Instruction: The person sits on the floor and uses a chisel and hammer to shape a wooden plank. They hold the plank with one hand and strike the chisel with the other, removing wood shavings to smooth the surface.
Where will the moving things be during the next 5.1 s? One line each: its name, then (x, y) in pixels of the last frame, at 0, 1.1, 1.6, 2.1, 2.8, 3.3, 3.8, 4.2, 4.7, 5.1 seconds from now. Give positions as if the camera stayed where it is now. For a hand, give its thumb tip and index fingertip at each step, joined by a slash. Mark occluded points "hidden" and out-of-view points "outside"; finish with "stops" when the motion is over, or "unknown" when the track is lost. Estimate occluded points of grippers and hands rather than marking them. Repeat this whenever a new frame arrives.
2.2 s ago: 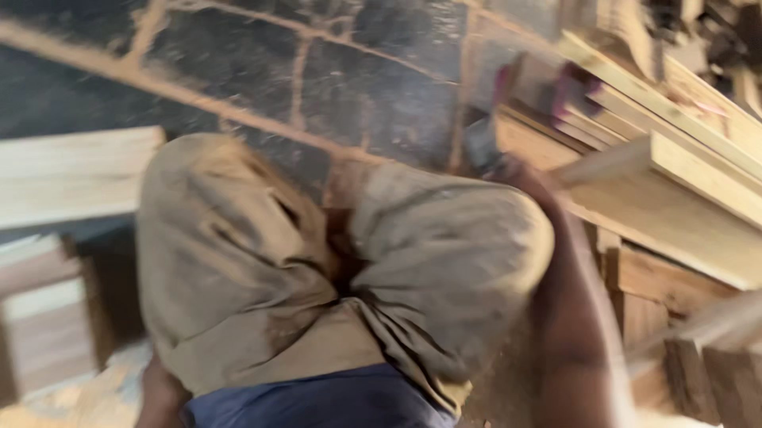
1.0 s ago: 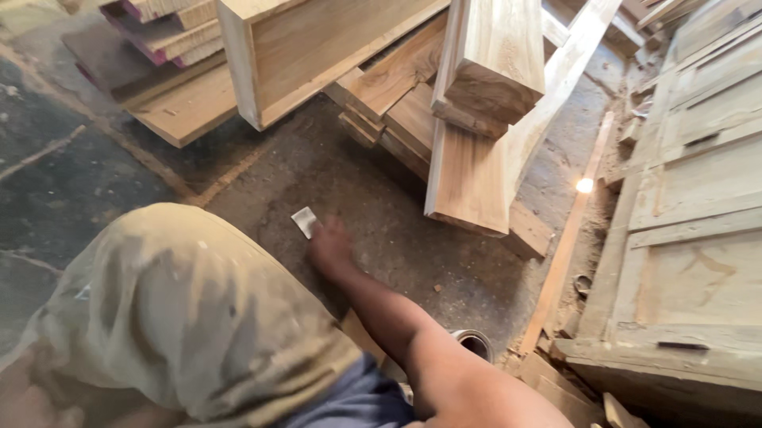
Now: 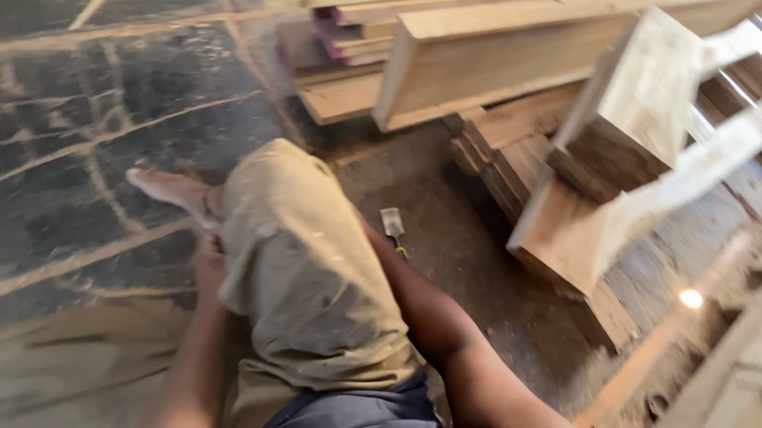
wide chisel with yellow and black handle: (395, 235) hidden hidden hidden hidden hidden (395, 222) (216, 115) (163, 145) (169, 151)
long pale wooden plank: outside outside outside outside (105, 278) (46, 270) (27, 304) (13, 307) (28, 286) (23, 289)
right hand: (337, 216)/(339, 220) (104, 242)/(132, 240) (262, 210)/(261, 208) (103, 184)/(99, 197) (259, 148)/(252, 135) (318, 159)/(325, 150) (385, 231)/(391, 229) (211, 152)/(209, 143) (165, 167)/(165, 163) (177, 173)/(182, 164)

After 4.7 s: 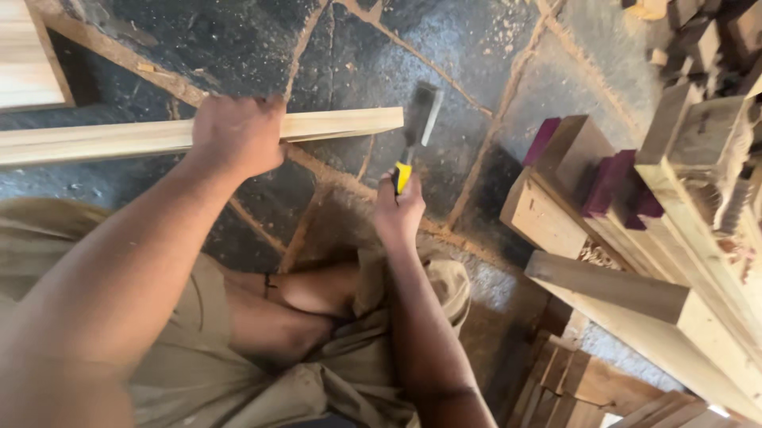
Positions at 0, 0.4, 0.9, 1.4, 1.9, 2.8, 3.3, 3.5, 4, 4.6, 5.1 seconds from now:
wide chisel with yellow and black handle: (413, 140) (401, 129) (456, 155) (426, 145) (414, 147) (414, 152) (462, 156) (428, 142) (415, 156) (413, 148) (426, 158)
long pale wooden plank: (161, 138) (186, 147) (190, 143) (188, 156) (198, 161) (190, 167) (203, 167) (199, 173) (189, 172) (184, 170) (174, 170)
left hand: (274, 147)/(263, 112) (276, 144)/(270, 120) (276, 140)/(274, 116) (279, 149)/(276, 125) (278, 148)/(280, 128) (282, 161)/(277, 132) (289, 153)/(282, 131) (287, 160)/(277, 134) (285, 159)/(279, 131) (286, 161)/(277, 132) (277, 151)/(277, 131)
right hand: (394, 169)/(398, 165) (383, 158)/(396, 154) (402, 159)/(410, 158) (395, 169)/(402, 166) (399, 175)/(403, 174) (406, 176)/(413, 174) (416, 172)/(419, 172) (403, 169)/(413, 168) (401, 180)/(407, 182) (396, 172)/(404, 168) (388, 180)/(394, 176)

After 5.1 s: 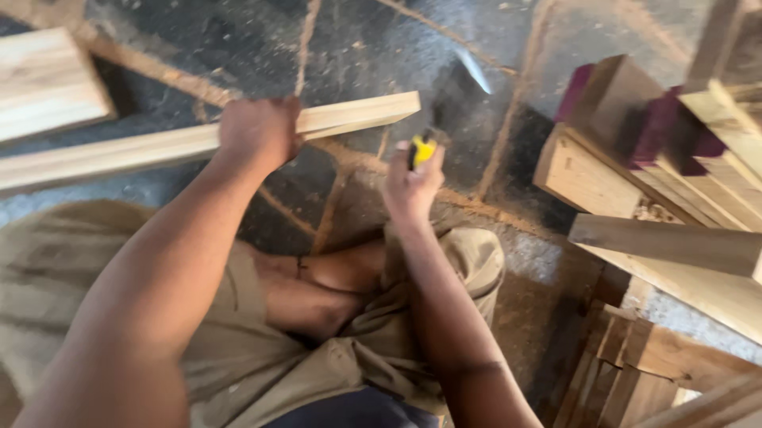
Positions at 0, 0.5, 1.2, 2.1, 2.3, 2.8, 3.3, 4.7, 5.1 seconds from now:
wide chisel with yellow and black handle: (439, 122) (393, 115) (433, 126) (430, 108) (392, 108) (428, 134) (412, 117) (383, 119) (371, 103)
right hand: (402, 149)/(409, 145) (385, 152)/(395, 151) (402, 151)/(408, 153) (402, 140)/(409, 144) (383, 142)/(394, 147) (387, 152)/(393, 147) (387, 151)/(397, 153) (366, 149)/(377, 148) (364, 144)/(378, 143)

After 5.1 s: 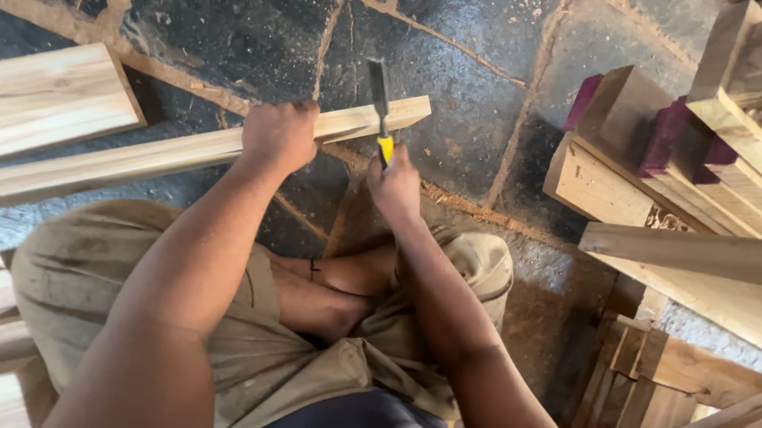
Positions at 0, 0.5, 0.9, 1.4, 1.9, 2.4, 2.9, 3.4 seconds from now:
wide chisel with yellow and black handle: (382, 114) (447, 130) (435, 130) (398, 125) (423, 119) (401, 131) (407, 110) (402, 131)
left hand: (305, 142)/(304, 122) (278, 146)/(275, 129) (294, 141)/(296, 118) stops
right hand: (375, 153)/(389, 152) (414, 164)/(421, 169) (407, 150)/(411, 154) (395, 149)/(399, 152) (399, 149)/(403, 150) (384, 154)/(384, 165) (385, 145)/(389, 147) (385, 156)/(386, 160)

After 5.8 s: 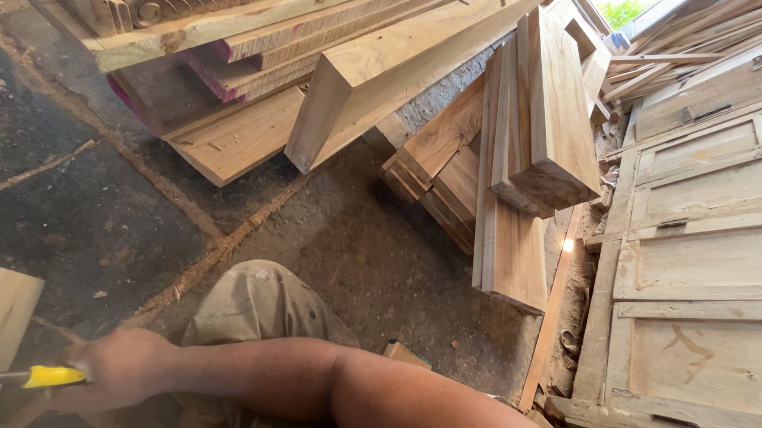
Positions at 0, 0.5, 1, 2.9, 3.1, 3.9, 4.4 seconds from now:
wide chisel with yellow and black handle: (26, 377) (23, 378) (15, 386) outside outside outside outside
long pale wooden plank: hidden hidden (6, 318) hidden outside outside outside
right hand: (62, 405)/(66, 377) (59, 406)/(67, 381) (50, 411)/(62, 383) outside outside outside outside

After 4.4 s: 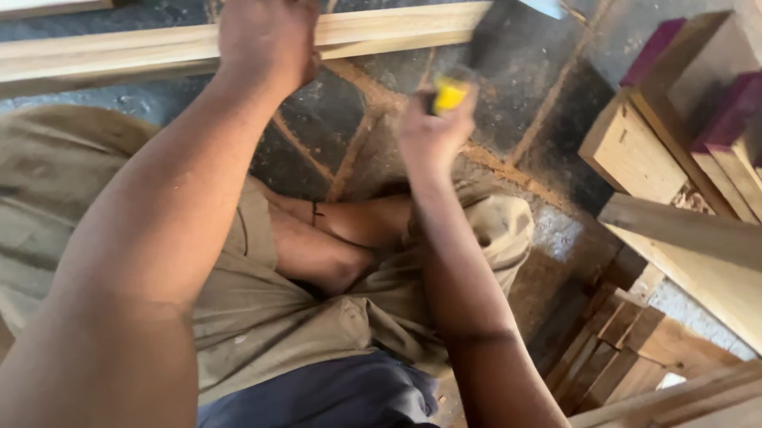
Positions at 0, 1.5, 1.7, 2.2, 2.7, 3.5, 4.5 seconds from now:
wide chisel with yellow and black handle: (474, 62) (401, 35) (497, 59) (419, 40) (492, 43) (442, 36) (482, 54)
long pale wooden plank: (193, 48) (186, 49) (187, 49) (186, 50) (188, 45) (186, 53) (164, 49)
left hand: (301, 50)/(299, 15) (298, 47)/(297, 16) (303, 45)/(301, 15) (302, 46)/(300, 16) (303, 44)/(306, 17) (304, 48)/(301, 22) (268, 63)/(262, 31)
right hand: (413, 91)/(433, 74) (403, 94)/(422, 70) (417, 90)/(432, 76) (403, 96)/(427, 74) (409, 78)/(423, 70) (399, 84)/(418, 70) (401, 91)/(416, 83)

